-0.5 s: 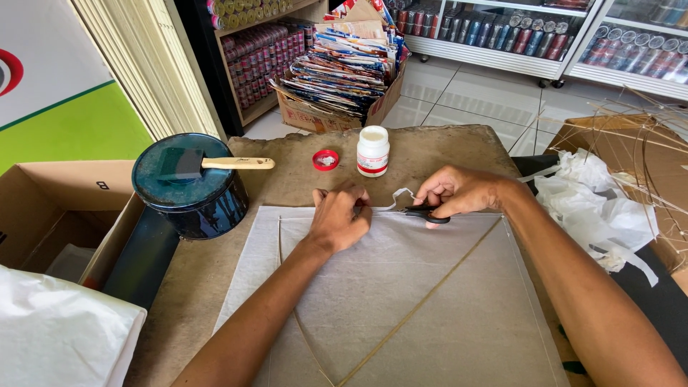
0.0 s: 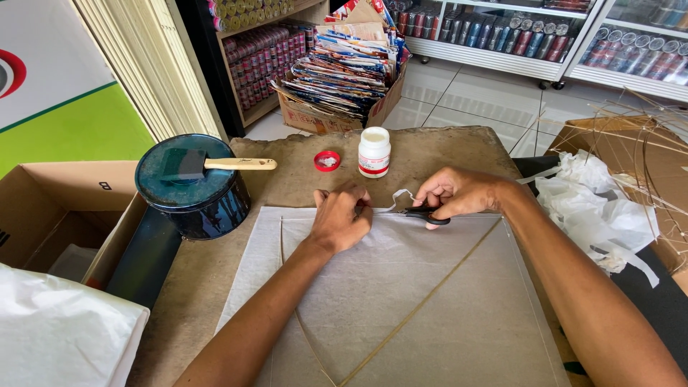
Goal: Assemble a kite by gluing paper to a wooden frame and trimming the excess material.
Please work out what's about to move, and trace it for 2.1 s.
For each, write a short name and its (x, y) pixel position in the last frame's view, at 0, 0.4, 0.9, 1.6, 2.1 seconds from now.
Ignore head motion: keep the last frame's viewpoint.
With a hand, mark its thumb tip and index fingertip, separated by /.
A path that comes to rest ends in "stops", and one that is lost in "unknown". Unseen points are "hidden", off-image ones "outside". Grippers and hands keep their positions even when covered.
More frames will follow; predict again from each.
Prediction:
left hand: (366, 212)/(371, 210) (366, 211)/(372, 211) (367, 212)/(372, 208) (356, 215)/(359, 217) (353, 216)/(359, 216)

